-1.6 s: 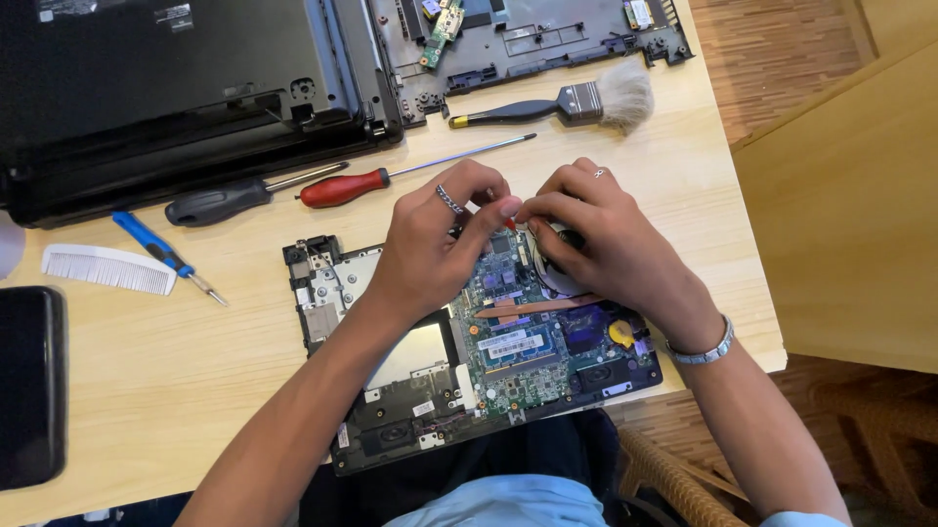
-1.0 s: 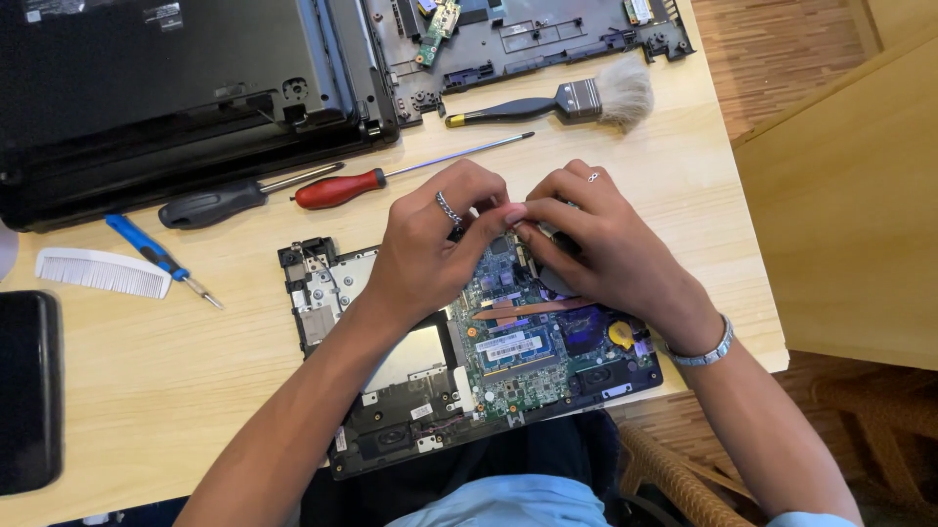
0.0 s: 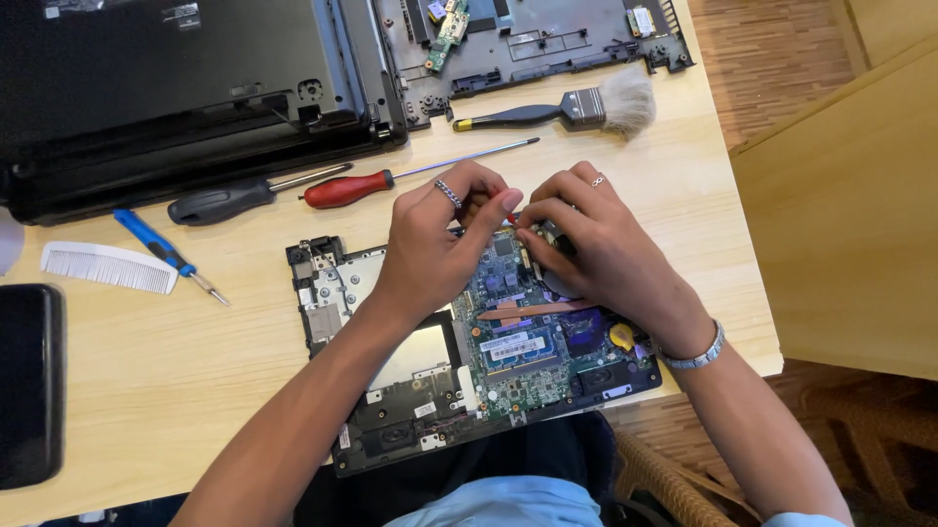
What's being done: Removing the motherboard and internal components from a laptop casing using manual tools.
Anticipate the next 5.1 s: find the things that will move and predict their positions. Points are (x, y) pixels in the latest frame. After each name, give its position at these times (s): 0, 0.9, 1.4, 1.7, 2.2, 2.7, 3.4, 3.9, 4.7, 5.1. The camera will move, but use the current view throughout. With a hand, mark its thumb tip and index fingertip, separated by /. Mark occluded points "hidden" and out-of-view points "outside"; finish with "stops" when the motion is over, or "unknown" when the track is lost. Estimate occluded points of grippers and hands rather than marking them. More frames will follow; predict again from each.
small red precision screwdriver: (507, 217) (393, 242) (393, 244) (399, 247) (398, 246) (404, 249) (417, 256) (494, 269) (518, 286) (536, 277)
left hand: (515, 194)/(508, 201) (397, 219)/(393, 233) (398, 219)/(390, 235) (400, 222)/(393, 236) (400, 222)/(397, 237) (407, 227)/(405, 240) (408, 240)/(409, 246) (490, 258)/(490, 258) (519, 286)/(526, 283) (543, 281)/(517, 285)
right hand: (524, 232)/(524, 226) (547, 28)/(552, 27) (589, 22)/(573, 14) (592, 39)/outside (599, 36)/(574, 2) (602, 304)/(575, 262) (639, 317)/(621, 296) (645, 326)/(636, 296) (635, 323)/(630, 291) (562, 304)/(547, 269)

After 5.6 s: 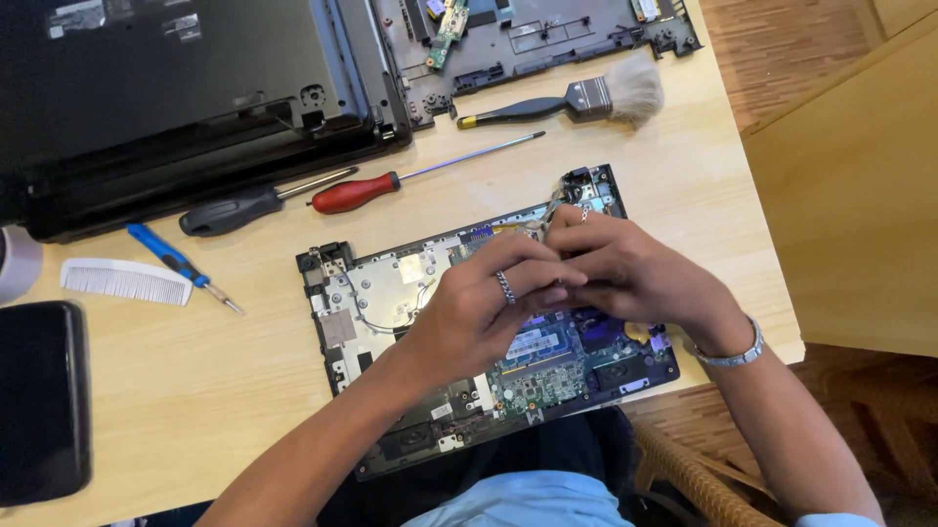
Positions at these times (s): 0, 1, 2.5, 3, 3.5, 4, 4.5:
left hand: (567, 287)/(584, 276) (559, 285)/(564, 276) (550, 289)/(537, 278) (537, 273)/(514, 275) (508, 277)/(492, 276) (508, 282)/(488, 279) (525, 306)/(488, 308)
right hand: (542, 298)/(550, 302) (549, 289)/(539, 296) (548, 296)/(532, 280) (554, 274)/(545, 269) (532, 303)/(528, 287) (532, 298)/(530, 285) (500, 310)/(515, 294)

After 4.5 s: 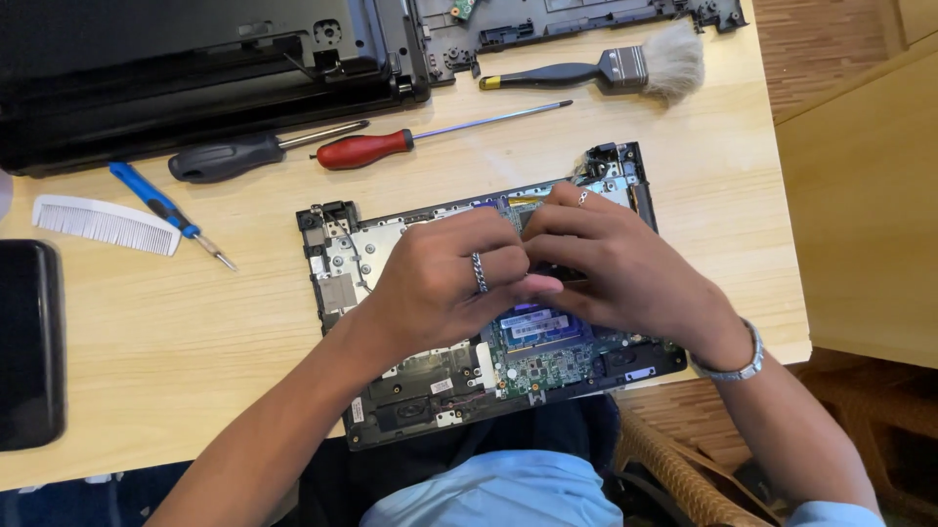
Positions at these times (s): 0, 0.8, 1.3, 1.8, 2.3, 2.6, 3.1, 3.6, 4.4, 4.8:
small red precision screwdriver: hidden hidden (538, 281) (519, 269) (526, 280) (527, 277) (530, 272) (533, 267) (524, 258) (524, 271)
left hand: (549, 285)/(508, 284) (536, 275)/(543, 269) (534, 278)/(518, 276) (521, 273)/(514, 268) (547, 289)/(515, 274) (541, 290)/(542, 281) (541, 287)/(514, 278) (537, 278)/(520, 266) (532, 277)/(531, 254) (533, 286)/(528, 273)
right hand: (516, 287)/(531, 271) (534, 263)/(553, 270) (527, 267)/(550, 282) (518, 283)/(516, 267) (531, 300)/(527, 276) (532, 285)/(512, 282) (527, 295)/(520, 274) (525, 291)/(528, 273) (533, 276)/(524, 269) (535, 284)/(533, 293)

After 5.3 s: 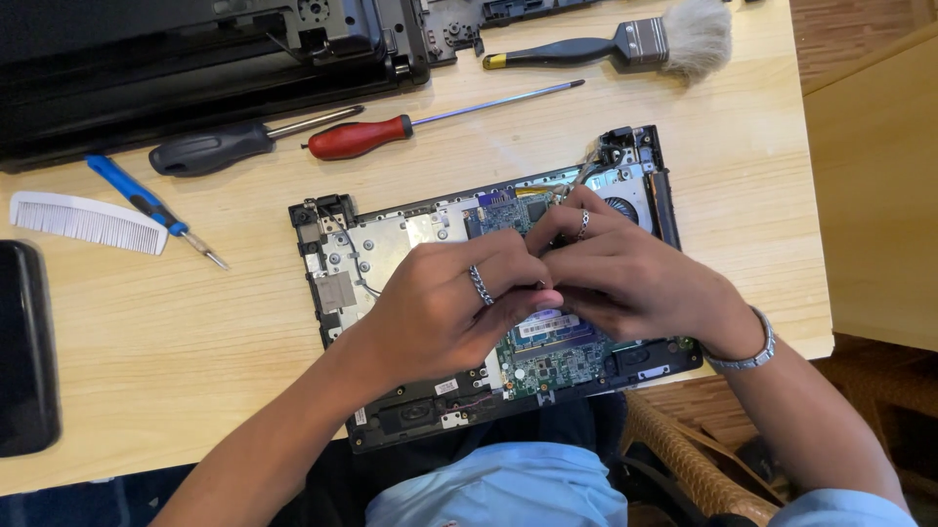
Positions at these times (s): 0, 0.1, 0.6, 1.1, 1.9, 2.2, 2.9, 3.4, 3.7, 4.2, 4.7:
small red precision screwdriver: (539, 285) (542, 289) (548, 312) (545, 302) (562, 301) (544, 283) (538, 291) (544, 282) (544, 285) (593, 272) (595, 278)
left hand: (549, 298)/(539, 288) (553, 302)/(541, 297) (570, 306)/(526, 316) (562, 316)/(535, 298) (552, 312)/(565, 297) (554, 311)/(567, 270) (550, 310)/(548, 293) (554, 299)/(536, 289) (565, 308)/(543, 296) (593, 281)/(610, 280) (589, 288)/(615, 284)
right hand: (546, 291)/(526, 292) (547, 302)/(532, 297) (555, 310)/(554, 310) (543, 310)/(534, 306) (549, 314)/(541, 312) (548, 305)/(530, 289) (543, 308)/(531, 304) (549, 308)/(555, 307) (528, 306)/(527, 308) (592, 287)/(586, 281) (589, 282)/(579, 275)

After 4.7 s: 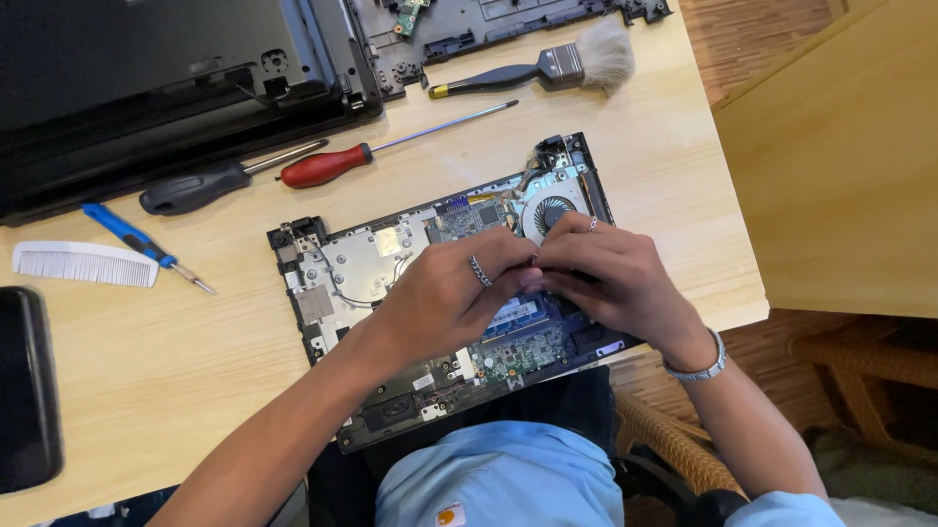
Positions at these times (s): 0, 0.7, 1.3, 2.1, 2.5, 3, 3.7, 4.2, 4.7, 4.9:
small red precision screwdriver: (531, 262) (535, 277) (538, 290) hidden hidden hidden (543, 280) (547, 282) (541, 283) (539, 283)
left hand: (527, 272)/(548, 265) (546, 274)/(551, 277) (560, 287)/(531, 284) (554, 287)/(559, 282) (557, 295)/(569, 289) (551, 294)/(563, 287) (542, 286)/(561, 269) (544, 280)/(572, 267) (547, 283)/(567, 281) (547, 290)/(555, 277)
right hand: (535, 270)/(522, 264) (537, 275)/(529, 286) (534, 284)/(525, 287) (552, 289)/(522, 280) (549, 289)/(541, 293) (537, 298)/(531, 297) (543, 288)/(544, 284) (537, 292)/(527, 281) stops

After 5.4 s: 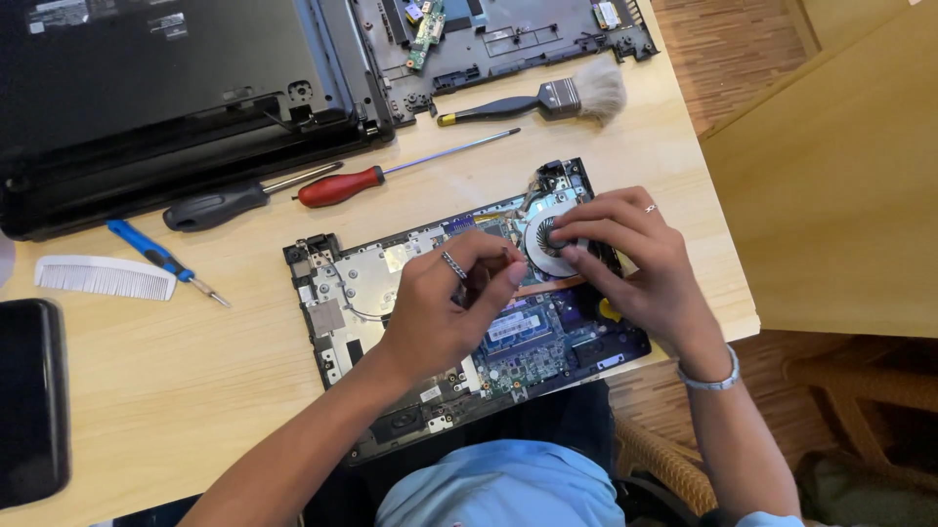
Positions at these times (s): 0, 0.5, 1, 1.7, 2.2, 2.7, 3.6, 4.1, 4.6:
small red precision screwdriver: (510, 259) (476, 247) (476, 244) (475, 238) (474, 237) (504, 251) (516, 268) (493, 258) (495, 256)
left hand: (524, 269)/(523, 263) (484, 238)/(481, 239) (486, 241)/(483, 241) (485, 244)/(482, 244) (484, 242)/(481, 243) (507, 264)/(512, 259) (537, 270)/(510, 280) (523, 263)/(500, 267) (514, 257)/(492, 266)
right hand: (559, 252)/(552, 238) (575, 292)/(551, 236) (581, 290)/(553, 220) (601, 284)/(577, 223) (604, 280)/(582, 245) (598, 279)/(583, 232) (597, 278)/(580, 232) (600, 278)/(585, 231) (608, 268)/(592, 231)

